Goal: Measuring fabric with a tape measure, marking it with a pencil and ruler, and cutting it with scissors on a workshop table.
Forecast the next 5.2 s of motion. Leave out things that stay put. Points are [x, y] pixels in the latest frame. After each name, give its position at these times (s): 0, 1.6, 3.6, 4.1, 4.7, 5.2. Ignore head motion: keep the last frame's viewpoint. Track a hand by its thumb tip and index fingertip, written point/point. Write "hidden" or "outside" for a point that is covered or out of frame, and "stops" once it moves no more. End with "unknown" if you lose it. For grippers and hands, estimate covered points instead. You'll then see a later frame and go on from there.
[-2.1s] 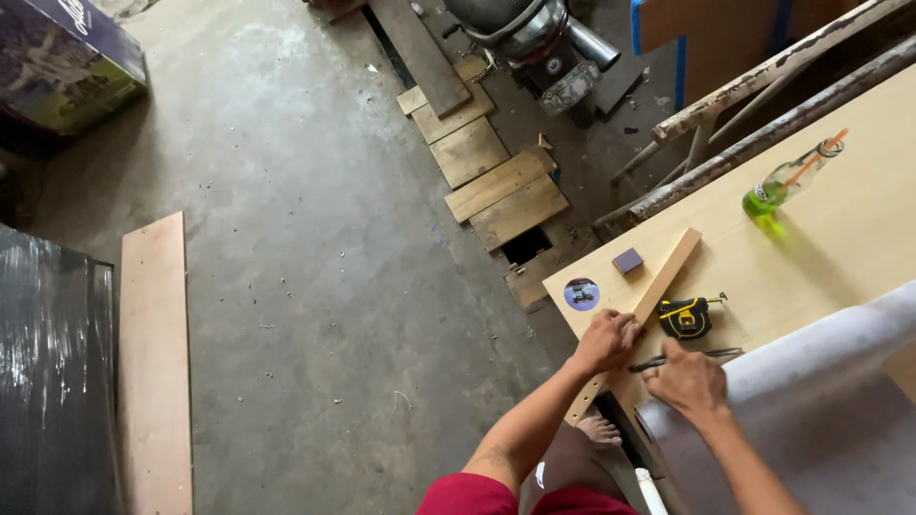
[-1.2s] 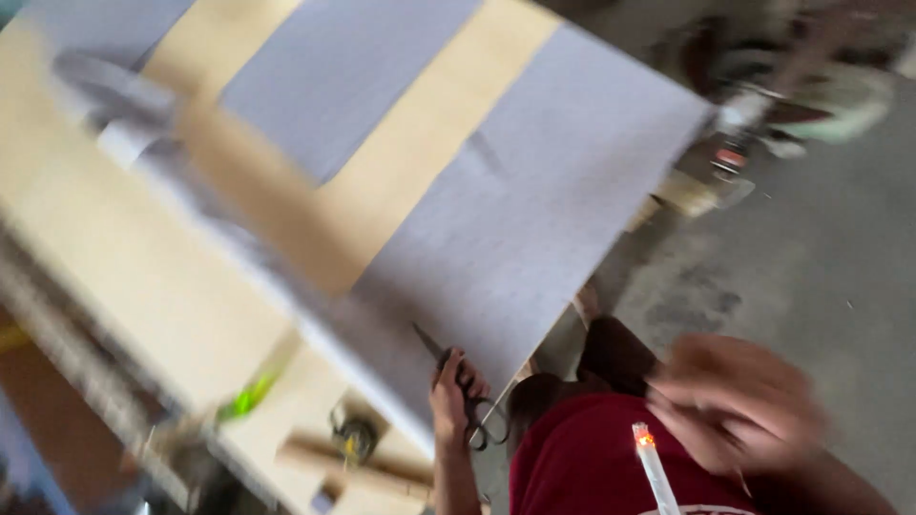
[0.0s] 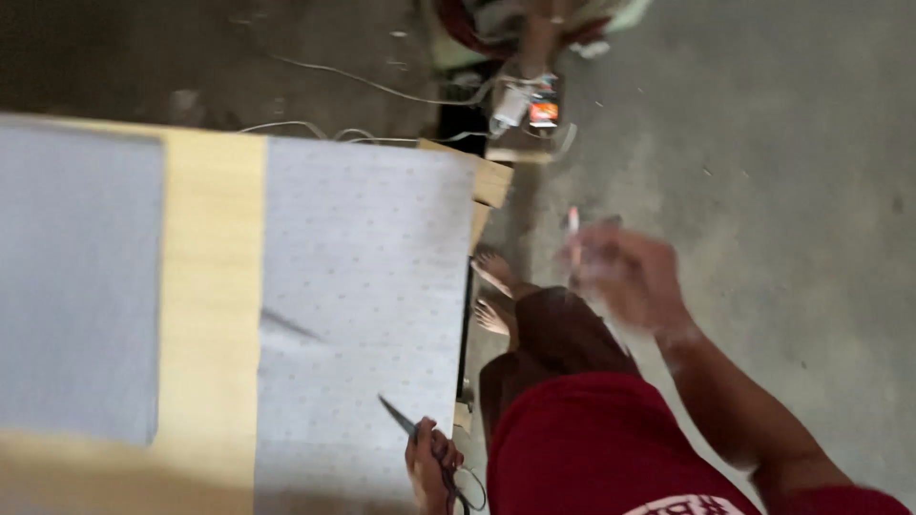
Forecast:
black metal scissors: [425, 445] hidden [641, 422] [411, 459] [402, 470] [492, 443]
lit cigarette: [574, 240] [313, 102] hidden hidden hidden hidden
right hand: [579, 271]/[574, 244] [343, 95]/[330, 99] [318, 161]/[326, 165] [423, 323]/[417, 314] [474, 497]/[470, 490] [537, 479]/[543, 461]

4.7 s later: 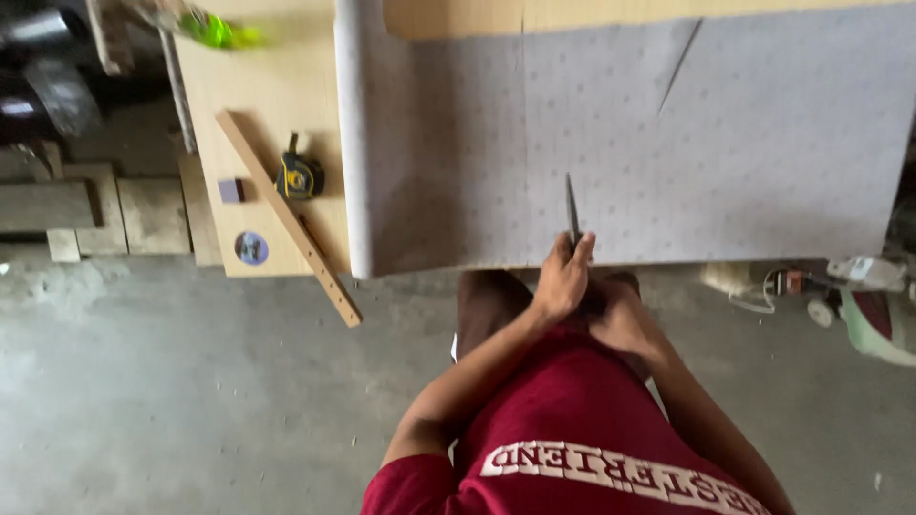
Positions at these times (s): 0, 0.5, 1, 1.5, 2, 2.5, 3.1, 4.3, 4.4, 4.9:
black metal scissors: [574, 229] [581, 310] [555, 338] [538, 326] [532, 304] [530, 301] [528, 301] [526, 283] [527, 281] [527, 269]
left hand: [588, 234]/[582, 253] [445, 266]/[429, 273] [451, 265]/[452, 273] [513, 264]/[511, 277] [520, 261]/[519, 278] [520, 261]/[520, 276] [515, 260]/[516, 276] [511, 262]/[509, 280] stops
right hand: [574, 314]/[576, 308] [571, 364]/[584, 365] [550, 381]/[567, 390] [528, 374]/[542, 382] [514, 348]/[534, 358] [507, 342]/[529, 353] [507, 341]/[528, 354] [515, 317]/[531, 334] [513, 317]/[531, 331] [515, 307]/[533, 324]

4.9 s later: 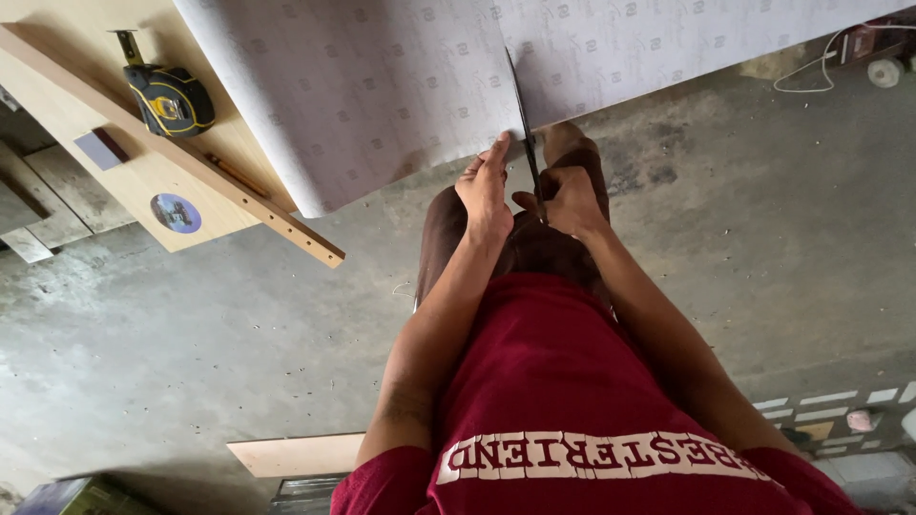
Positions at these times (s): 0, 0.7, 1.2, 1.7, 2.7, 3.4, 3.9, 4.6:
black metal scissors: [528, 140] [527, 126] [526, 120] [525, 105] [517, 65] [514, 47] [510, 37] [505, 11]
right hand: [524, 197]/[551, 213] [509, 186]/[546, 198] [502, 177]/[538, 188] [509, 164]/[538, 178] [519, 140]/[527, 148] [517, 122]/[516, 128] [499, 109]/[518, 120] [503, 80]/[516, 99]

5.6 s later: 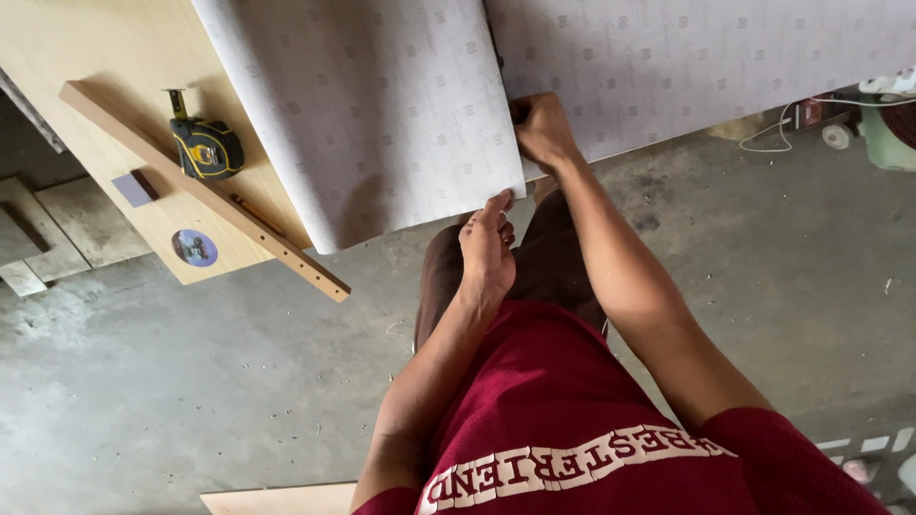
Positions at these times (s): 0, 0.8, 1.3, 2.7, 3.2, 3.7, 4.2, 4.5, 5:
black metal scissors: [501, 63] [498, 36] [495, 30] [495, 27] [488, 19] outside outside outside outside
left hand: [506, 193]/[506, 206] [507, 193]/[503, 208] [506, 194]/[504, 210] [504, 195]/[505, 203] [501, 197]/[496, 211] [498, 196]/[487, 220] [492, 195]/[488, 214] [491, 196]/[495, 215] [497, 193]/[515, 212]
right hand: [490, 117]/[516, 136] [492, 93]/[518, 109] [484, 82]/[524, 95] [468, 53]/[485, 58] [468, 43]/[483, 51] [465, 21]/[496, 27] [472, 11]/[495, 15] [471, 5]/[486, 15] outside

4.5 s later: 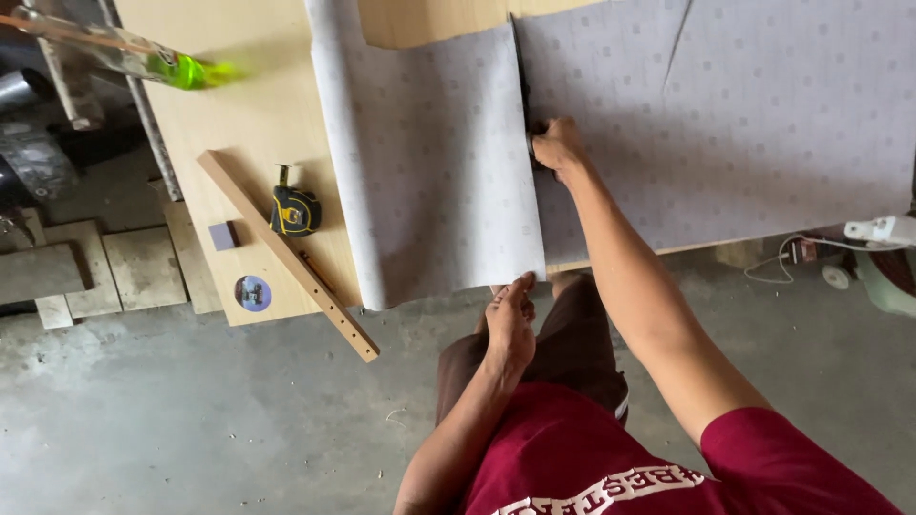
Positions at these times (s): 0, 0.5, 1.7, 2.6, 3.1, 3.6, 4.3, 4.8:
black metal scissors: [525, 94] [534, 77] [518, 253] [530, 194] outside outside [579, 74] [629, 12]
grey fabric piece with brown underside: [716, 126] [716, 126] [715, 127] [815, 83] outside outside outside outside
left hand: [530, 274]/[531, 289] [534, 272]/[548, 290] [552, 253]/[518, 276] [548, 210]/[556, 213] outside outside [602, 55]/[607, 73] [560, 164]/[558, 162]
right hand: [521, 136]/[531, 145] [526, 110]/[557, 132] [841, 228]/[824, 227] outside outside outside [742, 14]/[723, 18] [656, 33]/[650, 19]

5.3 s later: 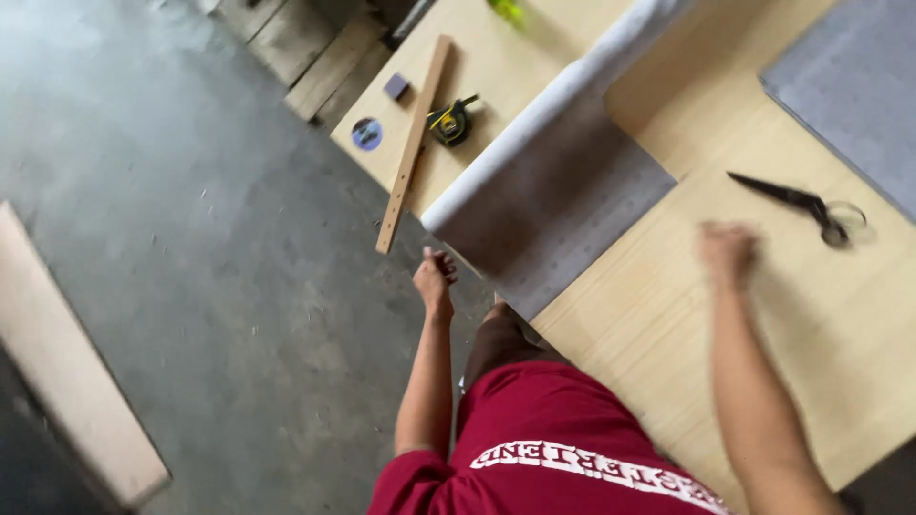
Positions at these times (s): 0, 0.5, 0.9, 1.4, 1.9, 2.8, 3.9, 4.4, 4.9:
roll of grey fabric: [551, 112] [565, 93] [587, 87] [620, 130] [672, 107] [620, 76] [585, 97] [635, 102] [682, 80]
left hand: [427, 248]/[446, 255] [427, 193]/[431, 213] [459, 243]/[452, 236] [519, 237]/[512, 228] [560, 266]/[532, 227] [504, 183]/[506, 156] [525, 184]/[504, 162] [562, 207]/[536, 197] [577, 222]/[554, 201]
right hand: [711, 226]/[724, 227] [582, 220]/[588, 241] [717, 228]/[710, 245] [729, 301]/[768, 314] [649, 68]/[731, 67] [649, 3]/[662, 10] [801, 330]/[805, 375] [770, 325]/[808, 334] [659, 49]/[743, 21]

